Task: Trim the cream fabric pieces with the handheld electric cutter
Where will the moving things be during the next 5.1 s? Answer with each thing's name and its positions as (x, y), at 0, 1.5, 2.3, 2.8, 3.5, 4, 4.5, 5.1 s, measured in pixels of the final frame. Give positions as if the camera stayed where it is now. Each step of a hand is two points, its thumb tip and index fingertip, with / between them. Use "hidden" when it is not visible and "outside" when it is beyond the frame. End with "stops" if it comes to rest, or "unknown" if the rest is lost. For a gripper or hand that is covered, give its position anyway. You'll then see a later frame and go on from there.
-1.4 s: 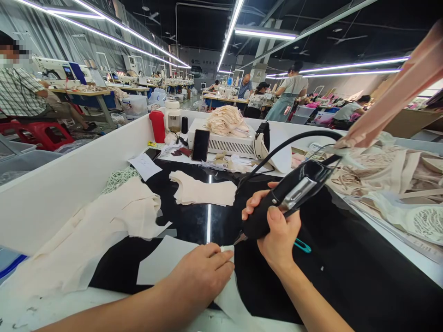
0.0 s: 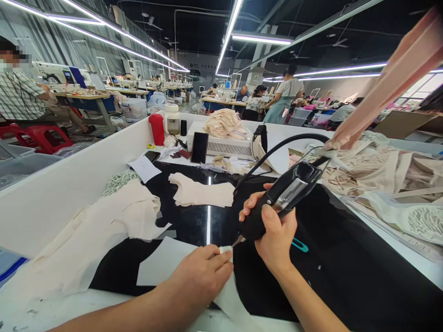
black handheld electric cutter: (281, 200) (271, 203) (304, 213) (318, 224) (329, 225) (324, 223) stops
cream fabric piece: (190, 269) (187, 265) (184, 262) (176, 255) stops
left hand: (220, 265)/(227, 271) (220, 262)/(226, 269) (215, 245)/(219, 243) (228, 259)/(233, 261) (238, 293)/(237, 276) stops
right hand: (261, 202)/(267, 190) (255, 203)/(261, 190) (274, 218)/(282, 202) (289, 222)/(300, 211) (292, 227)/(304, 214) (287, 226)/(298, 212) (287, 225)/(298, 212) (284, 222)/(296, 212)

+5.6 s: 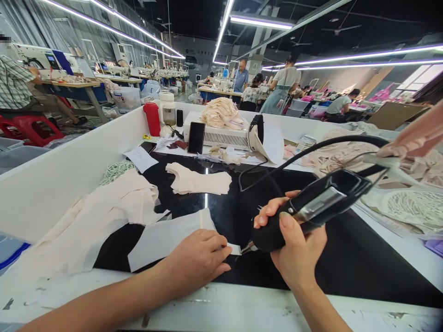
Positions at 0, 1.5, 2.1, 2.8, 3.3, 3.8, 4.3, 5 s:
black handheld electric cutter: (311, 207) (296, 198) (309, 202) (311, 209) (306, 209) (293, 188) (273, 185) (254, 181)
cream fabric piece: (178, 239) (182, 239) (181, 237) (182, 238) (180, 236) (190, 246) (196, 247) (189, 248)
left hand: (230, 267)/(230, 255) (231, 264)/(227, 258) (230, 262)/(225, 257) (230, 261)/(225, 259) (229, 259)/(226, 257) (203, 238)/(207, 243) (213, 237)/(222, 220) (205, 242)/(212, 223)
right hand: (277, 209)/(287, 199) (265, 199)/(277, 190) (277, 205)/(285, 194) (276, 211)/(286, 199) (274, 209)/(286, 200) (269, 186)/(280, 183) (253, 183)/(262, 183) (235, 180)/(243, 181)

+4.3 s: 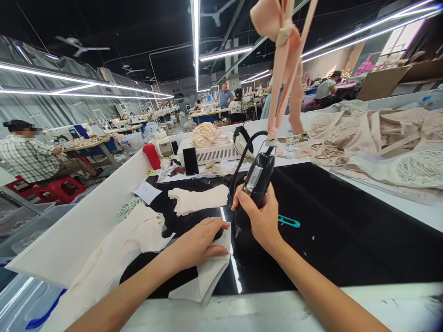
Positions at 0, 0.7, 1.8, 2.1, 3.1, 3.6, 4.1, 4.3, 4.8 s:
black handheld electric cutter: (255, 187) (239, 188) (238, 187) (236, 187) (239, 194) stops
cream fabric piece: (210, 266) (205, 268) (201, 270) (200, 270) (202, 270) (202, 270) stops
left hand: (225, 252)/(229, 232) (220, 259)/(222, 238) (214, 258)/(218, 243) (214, 258)/(218, 243) (218, 261)/(221, 244) (218, 262)/(224, 241) (219, 262)/(223, 242) (219, 263)/(226, 241) (216, 256)/(217, 247)
right hand: (236, 190)/(246, 187) (221, 192)/(231, 190) (220, 190)/(231, 188) (219, 192)/(229, 189) (221, 200)/(231, 195) (218, 205)/(229, 200) (222, 200)/(232, 196) (221, 202)/(231, 197) (220, 203)/(231, 198)

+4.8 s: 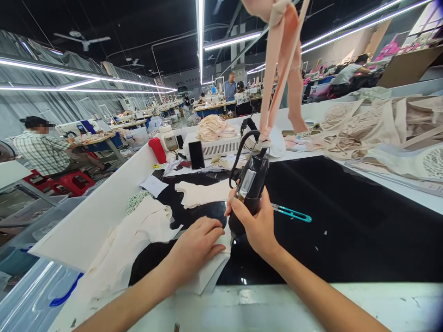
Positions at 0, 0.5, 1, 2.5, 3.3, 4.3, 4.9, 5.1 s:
black handheld electric cutter: (249, 189) (265, 187) (268, 188) (244, 176) (244, 178) (251, 179) (251, 183) (252, 185)
cream fabric piece: (210, 264) (209, 265) (213, 263) (219, 263) (219, 267) (215, 268) (214, 271) (214, 271)
left hand: (223, 248)/(224, 240) (211, 254)/(221, 258) (211, 236)/(225, 236) (220, 241)/(228, 241) (219, 244)/(229, 244) (224, 246)/(229, 248) (224, 250)/(231, 252) (225, 252)/(232, 252)
right hand: (229, 196)/(240, 191) (242, 191)/(253, 185) (247, 195)/(257, 185) (227, 183)/(238, 173) (227, 185)/(238, 176) (233, 188)/(244, 177) (231, 193)/(241, 182) (231, 195)/(240, 184)

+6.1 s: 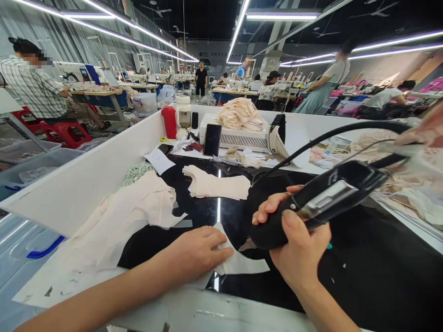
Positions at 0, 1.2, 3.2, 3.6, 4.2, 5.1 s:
black handheld electric cutter: (315, 203) (307, 213) hidden hidden hidden (363, 185)
cream fabric piece: (208, 266) (205, 248) (221, 239) (227, 212) (221, 186) (205, 183)
left hand: (222, 251)/(231, 252) (232, 267)/(241, 266) (235, 220)/(235, 216) (217, 178)/(224, 171) (202, 173)/(207, 169) (147, 177)/(149, 182)
right hand: (280, 206)/(291, 193) (289, 214)/(300, 203) unknown

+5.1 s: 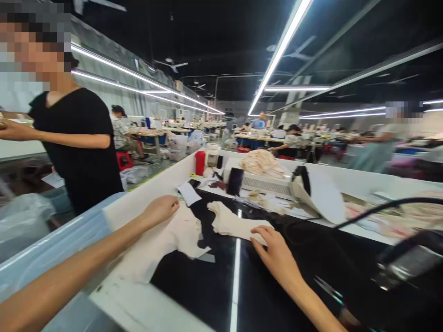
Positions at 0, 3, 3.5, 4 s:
cream fabric piece: (165, 237) hidden hidden (213, 285)

